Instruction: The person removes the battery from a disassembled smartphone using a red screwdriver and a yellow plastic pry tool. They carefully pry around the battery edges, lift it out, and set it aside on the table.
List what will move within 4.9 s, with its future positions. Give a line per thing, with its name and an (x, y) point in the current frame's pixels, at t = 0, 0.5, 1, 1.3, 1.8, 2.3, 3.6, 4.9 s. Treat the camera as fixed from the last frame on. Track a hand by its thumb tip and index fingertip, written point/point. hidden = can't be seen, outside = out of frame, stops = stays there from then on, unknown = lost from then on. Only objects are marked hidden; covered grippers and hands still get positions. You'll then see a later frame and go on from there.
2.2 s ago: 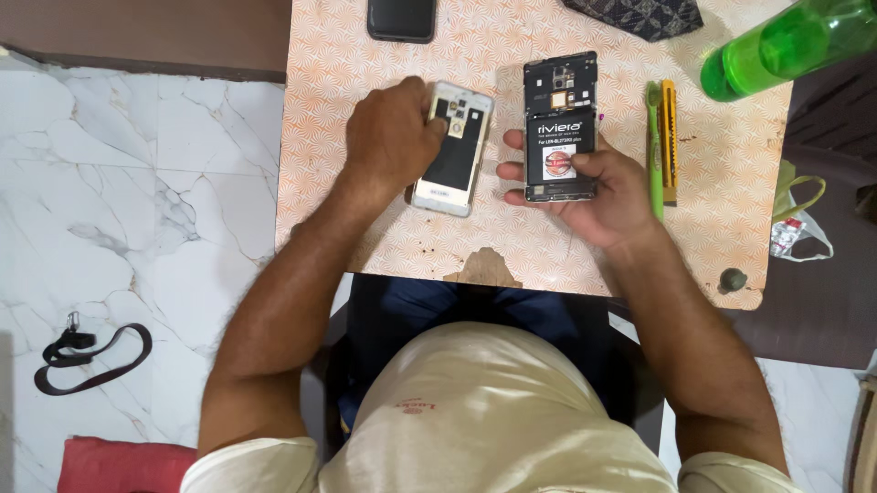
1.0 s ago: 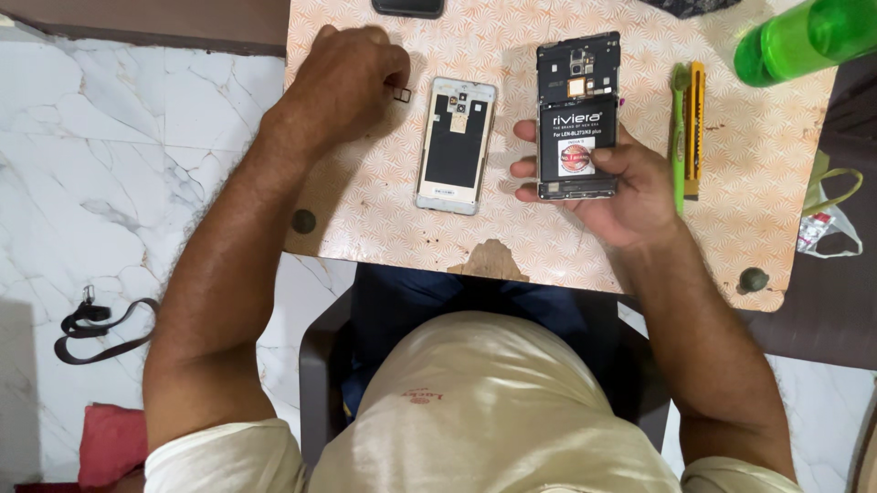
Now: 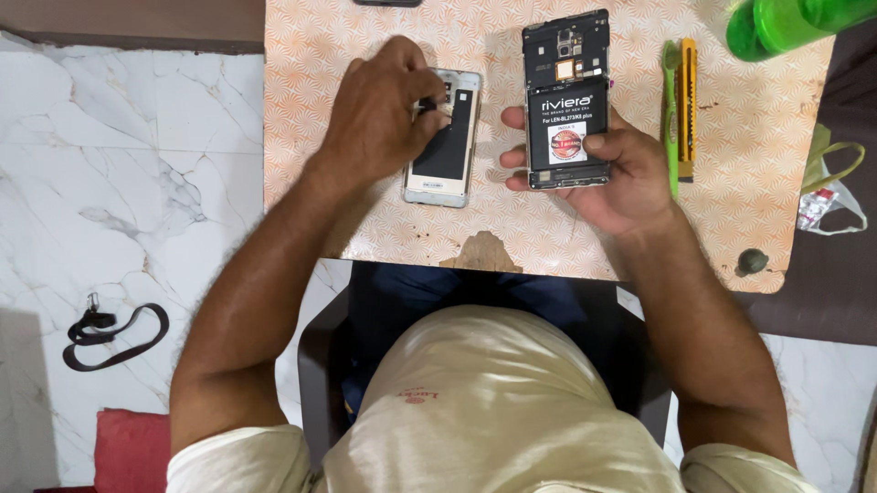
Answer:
opened black smartphone with Riviera battery: (567, 101) (566, 107) (552, 117) (545, 115) (531, 122) (528, 124) (531, 146) (525, 153)
silver phone back cover: (444, 138) (425, 114) (363, 85) stops
small SIM card tray: (429, 105) (401, 89) (371, 73) (353, 62) stops
left hand: (446, 120)/(441, 96) (449, 144)/(400, 88) (399, 103)/(339, 57) (491, 118)/(491, 90) (511, 136)/(514, 122) (509, 134)/(513, 123) (500, 146)/(523, 128) (503, 143)/(521, 124)
right hand: (590, 140)/(531, 95) (595, 144)/(538, 93) (567, 163)/(538, 105) (551, 161)/(524, 119) (530, 166)/(521, 128) (544, 152)/(519, 128) (566, 139)/(538, 125) (561, 143)/(530, 132)

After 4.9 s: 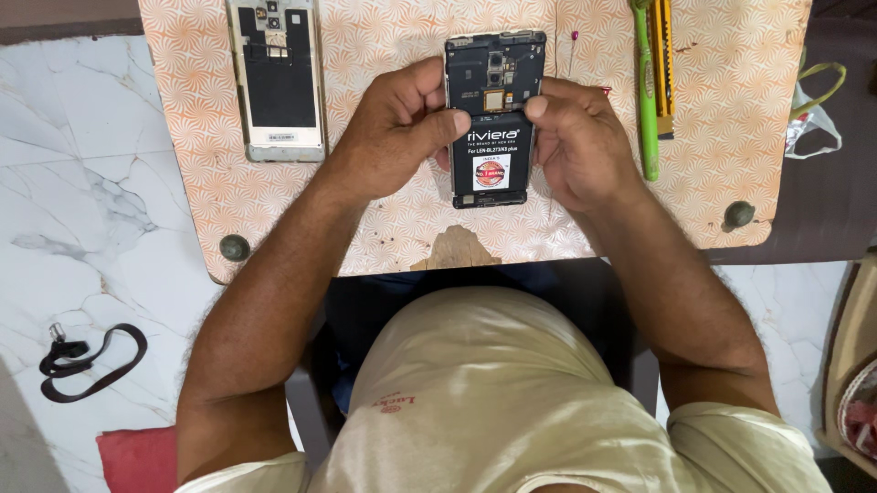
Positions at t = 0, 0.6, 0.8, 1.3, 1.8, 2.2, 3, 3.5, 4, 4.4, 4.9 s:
right hand: (535, 105)/(496, 92) (535, 109)/(502, 104) (533, 107)/(500, 105) (533, 113)/(501, 104) (523, 103)/(490, 89) (520, 100)/(479, 83) (521, 110)/(479, 89) (515, 107)/(488, 99) (517, 114)/(493, 102) (529, 122)/(506, 109) (530, 119)/(501, 104)

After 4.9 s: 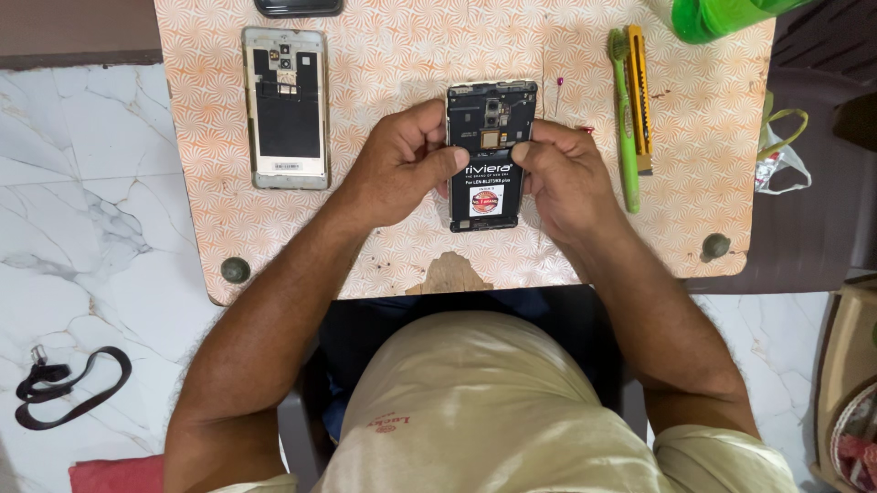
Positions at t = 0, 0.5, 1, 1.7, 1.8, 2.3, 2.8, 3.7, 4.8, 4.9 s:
opened black smartphone with Riviera battery: (489, 157) (486, 155) (478, 160) (477, 137) stops
red precision screwdriver: hidden hidden (574, 184) (571, 159) (583, 158) (595, 165) (585, 167) (573, 161) (588, 161) (590, 158)
left hand: (462, 153)/(479, 129) (459, 149)/(476, 116) (455, 150)/(446, 73) (428, 352)/(421, 349) (404, 336)/(403, 322) (376, 235)/(366, 212) (374, 226)/(363, 204) (375, 220)/(361, 199) stops
right hand: (521, 150)/(494, 136) (520, 153)/(492, 137) (617, 156)/(626, 131) (570, 171)/(582, 114) (577, 163)/(581, 129) (599, 162)/(602, 148) (585, 171)/(592, 161) (573, 164)/(580, 147) (595, 162)/(595, 147) (595, 162)/(597, 146)

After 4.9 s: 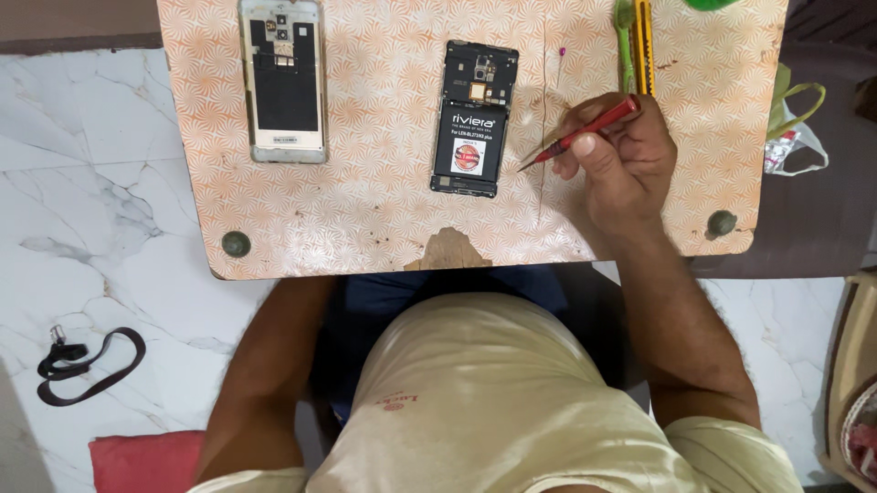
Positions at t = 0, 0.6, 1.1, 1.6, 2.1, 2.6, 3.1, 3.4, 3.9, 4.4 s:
red precision screwdriver: (580, 134) (580, 140) (574, 134) (559, 132) (545, 160) (541, 171) (533, 176) (529, 174) (510, 183) (486, 187)
left hand: (371, 201)/(353, 182) (372, 199)/(353, 182) (378, 212)/(358, 195) (414, 297)/(413, 281) (451, 194)/(441, 156) (450, 194)/(438, 154) (438, 194)/(439, 155) (436, 195)/(437, 156) (438, 193)/(437, 158) (454, 194)/(440, 159)
right hand: (584, 138)/(588, 122) (585, 142)/(589, 126) (579, 139)/(581, 127) (571, 133)/(576, 118) (545, 166)/(573, 137) (540, 182)/(589, 143) (529, 185)/(570, 151) (524, 184)/(562, 151) (508, 190)/(528, 166) (490, 193)/(498, 184)

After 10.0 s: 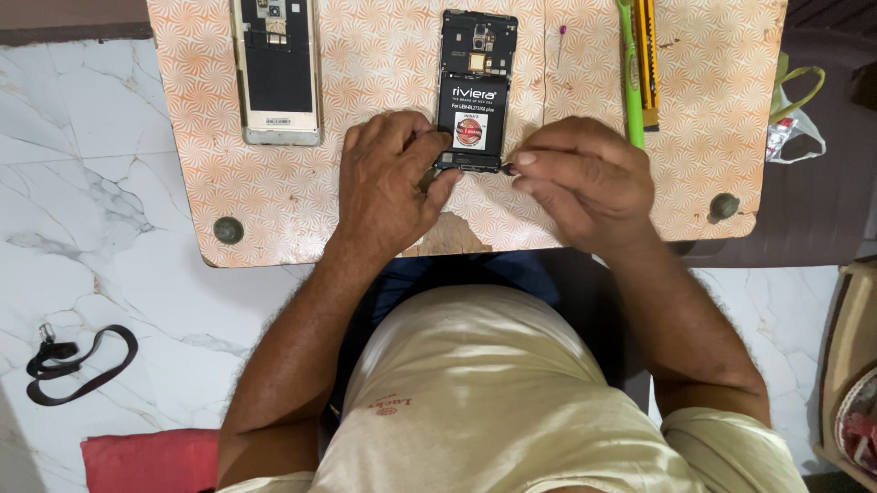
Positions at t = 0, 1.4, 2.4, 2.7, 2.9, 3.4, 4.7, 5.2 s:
red precision screwdriver: (513, 170) (534, 156) (535, 154) (527, 153) (519, 150) (517, 150) (485, 168) hidden
right hand: (515, 182)/(522, 156) (536, 160)/(550, 130) (542, 157)/(557, 130) (529, 158)/(545, 129) (519, 157)/(535, 131) (516, 158)/(534, 130) (488, 186)/(489, 168) (482, 171)/(480, 156)

